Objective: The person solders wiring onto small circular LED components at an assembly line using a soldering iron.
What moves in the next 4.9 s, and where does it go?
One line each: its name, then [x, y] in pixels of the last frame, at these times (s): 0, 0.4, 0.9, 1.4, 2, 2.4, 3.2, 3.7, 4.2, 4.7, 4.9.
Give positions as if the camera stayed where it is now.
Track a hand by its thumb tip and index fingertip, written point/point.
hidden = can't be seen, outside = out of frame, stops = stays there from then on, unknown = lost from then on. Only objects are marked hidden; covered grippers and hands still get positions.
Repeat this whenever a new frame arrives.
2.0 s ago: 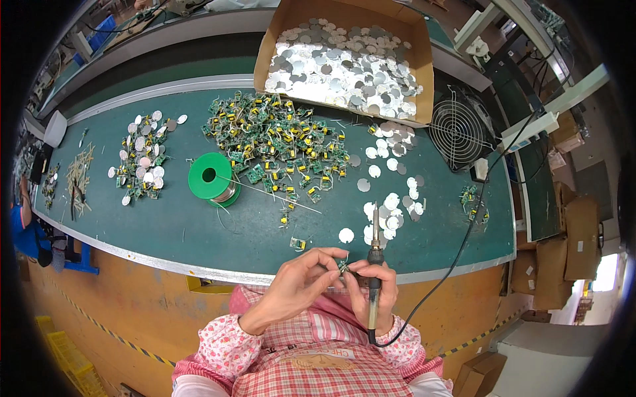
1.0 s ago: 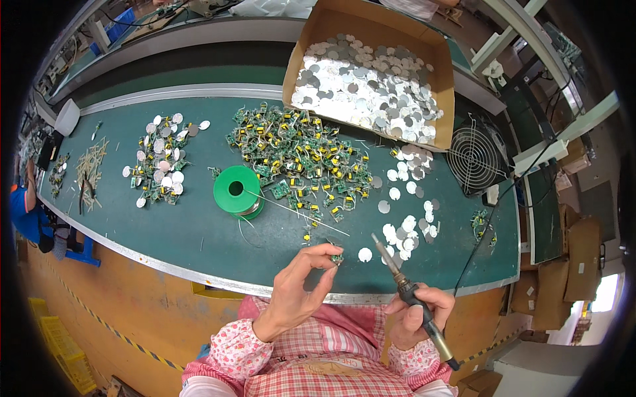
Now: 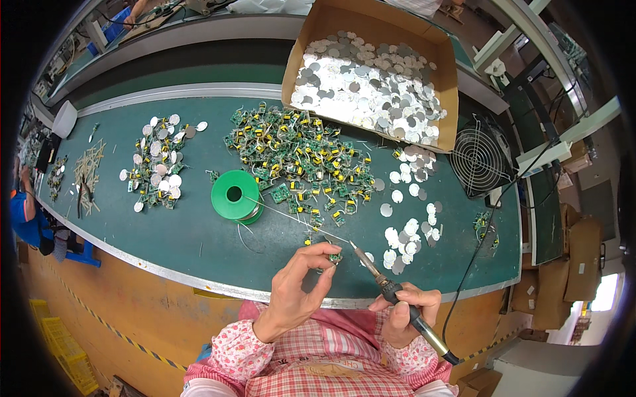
soldering iron: [399, 299] [399, 298] [399, 297] [412, 306] [410, 309] [422, 290] [399, 284] [403, 268] [419, 263] [423, 264] [425, 263]
small green circuit board with LED disc: [335, 258] [335, 258] [336, 257] [339, 265] [339, 268] [340, 270] [362, 284] [369, 286] [376, 288] [374, 282] [375, 282]
left hand: [328, 269]/[328, 263] [330, 268]/[328, 264] [331, 267]/[329, 264] [333, 273]/[330, 269] [334, 277]/[332, 273] [334, 278]/[331, 273] [354, 295]/[355, 287] [361, 296]/[362, 290] [357, 298]/[358, 289] [356, 283]/[355, 281] [357, 283]/[357, 282]
right hand: [396, 302]/[403, 291] [395, 301]/[403, 290] [396, 299]/[404, 289] [413, 305]/[415, 295] [409, 308]/[411, 299] [420, 288]/[423, 276] [364, 290]/[388, 285] [390, 276]/[401, 260] [392, 277]/[414, 257] stops

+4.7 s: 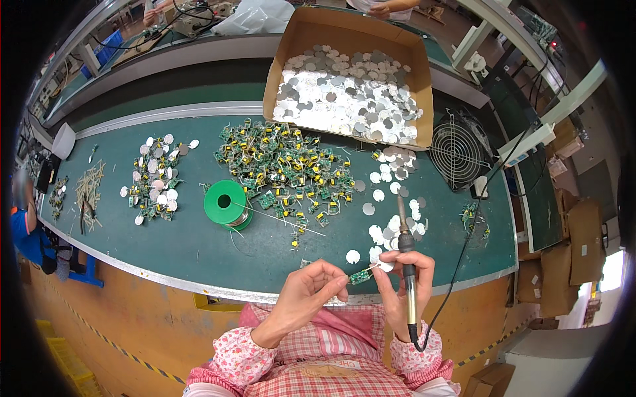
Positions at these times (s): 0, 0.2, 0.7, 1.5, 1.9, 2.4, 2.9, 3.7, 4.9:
soldering iron: [407, 256] [409, 255] [409, 260] [401, 261] [386, 263] [383, 259] [385, 274] [377, 251] [401, 257]
small green circuit board with LED disc: [361, 277] [361, 277] [363, 279] [233, 218] [183, 188] stops
small green and yellow circuit board: [305, 263] [305, 263] [305, 263] [305, 263] [310, 264] [340, 273] [346, 270] [333, 281] [329, 276]
white round LED disc: [353, 256] [353, 256] [353, 256] [353, 256] [353, 256] [353, 256] [353, 256] [352, 259] [357, 270]
left hand: [343, 279]/[343, 278] [344, 279]/[345, 279] [349, 284]/[347, 284] [152, 212]/[152, 204] [304, 272]/[309, 260] [339, 280]/[337, 263] [340, 272]/[341, 261] [333, 285]/[336, 276] [348, 272]/[347, 266]
right hand: [375, 271]/[399, 254] [375, 270]/[401, 252] [375, 272]/[401, 256] [379, 273]/[394, 257] [372, 267]/[370, 262] [350, 267]/[366, 261] [354, 276]/[366, 269] [353, 266]/[363, 254] [361, 270]/[379, 261]

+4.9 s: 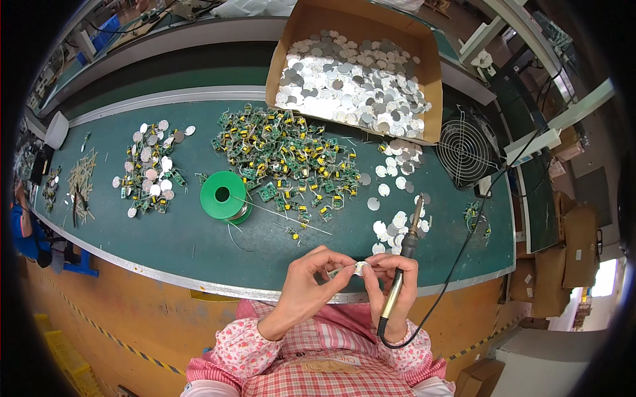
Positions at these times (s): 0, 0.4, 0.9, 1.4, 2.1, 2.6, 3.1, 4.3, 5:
soldering iron: [405, 256] [411, 249] [393, 299] [385, 293] [399, 263] [383, 252] [383, 253] [405, 280] [385, 295]
small green and yellow circuit board: [331, 273] [326, 264] hidden hidden hidden [335, 278] [329, 271] [316, 251] [309, 248]
white round LED disc: [361, 268] [359, 259] [352, 248] [345, 237] [347, 244] [358, 263] [358, 263] [343, 234] [335, 226]
right hand: [364, 268]/[383, 260] [388, 263]/[395, 245] [391, 298]/[399, 287] [380, 292]/[387, 284] [381, 270]/[395, 258] [362, 264]/[376, 250] [363, 263]/[376, 251] [398, 280]/[405, 274] [379, 294]/[388, 287]

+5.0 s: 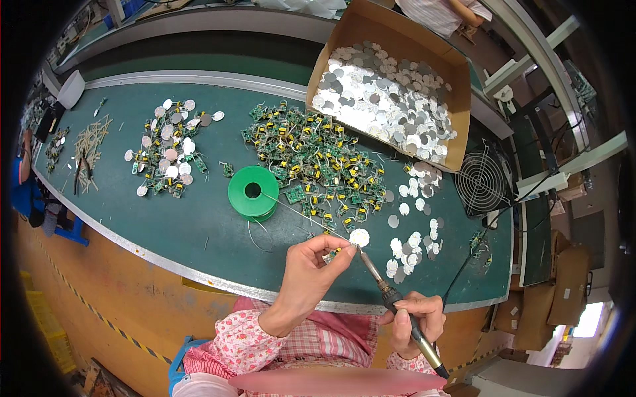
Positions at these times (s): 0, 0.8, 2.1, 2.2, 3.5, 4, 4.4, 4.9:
soldering iron: [399, 309] [519, 256] hidden hidden [510, 217] [504, 282] [396, 284] [400, 288]
small green and yellow circuit board: [331, 255] [332, 320] hidden hidden hidden hidden hidden hidden
white round LED disc: [360, 237] [360, 320] hidden hidden hidden hidden hidden hidden
small green and yellow circuit board: [315, 241] [315, 241] [315, 241] [315, 241] [315, 241] [326, 252] [363, 286] [368, 301]
pile of circuit boards with white LED discs: [168, 147] [168, 147] [172, 145] [177, 141] [173, 127] stops
left hand: [352, 248]/[352, 247] [349, 326]/[350, 316] [196, 192]/[149, 146] [196, 192]/[150, 145] [298, 275]/[303, 264] [319, 259]/[325, 246] [354, 292]/[357, 277] [365, 306]/[369, 291]
right hand: [394, 307]/[403, 301] [528, 249]/[521, 244] [230, 182]/[209, 109] [226, 180]/[207, 111] [521, 216]/[509, 209] [515, 280]/[509, 269] [365, 297]/[382, 282] [380, 293]/[385, 290]

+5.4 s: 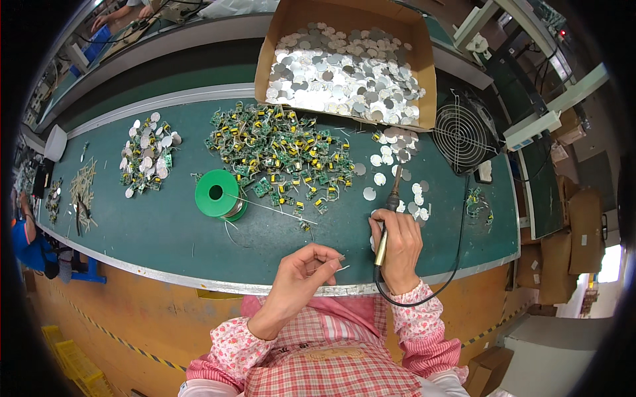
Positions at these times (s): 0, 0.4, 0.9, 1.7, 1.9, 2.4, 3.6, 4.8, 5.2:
soldering iron: [389, 215] [407, 214] [395, 245] [404, 244] [405, 269] [375, 289] [385, 240] [386, 238] [384, 285]
small green and yellow circuit board: [320, 268] [317, 267] [322, 267] [315, 260] [303, 251] [295, 248] [319, 260] [311, 253] [296, 236]
white round LED disc: hidden [380, 222] [361, 254] [354, 244] [343, 231] [335, 226] [355, 253] [343, 241] [327, 216]
left hand: [335, 261]/[339, 257] [341, 261]/[341, 257] [348, 257]/[346, 252] [342, 247]/[346, 243] [330, 234]/[334, 231] [322, 231]/[324, 227] [342, 257]/[342, 257] [334, 250]/[334, 247] [321, 227]/[323, 224]
right hand: [374, 220]/[379, 215] [386, 223]/[389, 220] [369, 252]/[376, 249] [388, 258]/[397, 229] [395, 273]/[401, 256] [367, 290]/[372, 275] [364, 251]/[374, 239] [365, 251]/[373, 240] [382, 290]/[386, 273]

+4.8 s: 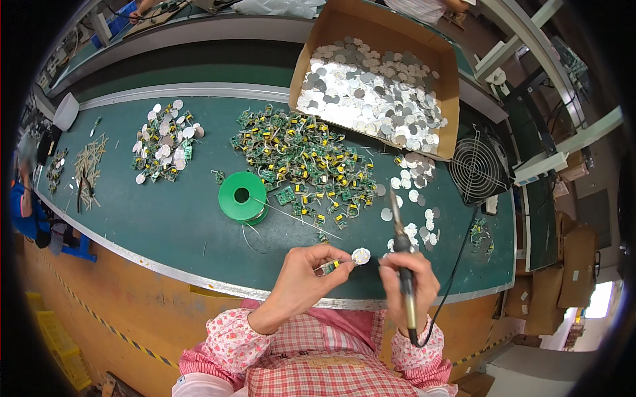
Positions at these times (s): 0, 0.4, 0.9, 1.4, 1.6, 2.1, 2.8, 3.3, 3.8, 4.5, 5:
soldering iron: [403, 258] [399, 301] [389, 301] [414, 289] [414, 284] [421, 270] [397, 258] [380, 242] [439, 256] [396, 268] [391, 260]
small green and yellow circuit board: [330, 265] [320, 247] [319, 249] [312, 274] [202, 223] hidden hidden hidden hidden hidden hidden
white round LED disc: [361, 256] [350, 231] [349, 233] [347, 260] [232, 192] hidden hidden hidden hidden hidden hidden
green spool of solder wire: [243, 198] [243, 198] [243, 198] [243, 198] [243, 198] [243, 198] [243, 198] [263, 203] stops
tangled bunch of green circuit boards: hidden hidden hidden hidden hidden hidden [343, 241] [343, 241] [343, 241] [348, 260] [353, 264]
left hand: [352, 264]/[351, 261] [343, 241]/[344, 238] [341, 243]/[342, 240] [334, 267]/[334, 264] [222, 211]/[218, 204] [320, 230]/[316, 200] [275, 230]/[256, 199] [276, 215]/[253, 176] [276, 248]/[260, 224] [331, 267]/[337, 248] [337, 269]/[345, 251]
right hand: [382, 268]/[392, 258] [398, 306]/[401, 290] [384, 304]/[388, 291] [415, 288]/[417, 271] [416, 281]/[415, 268] [416, 270]/[412, 259] [373, 262]/[382, 251] [359, 248]/[367, 244] [419, 256]/[423, 251] [368, 272]/[383, 261] [363, 263]/[380, 253]

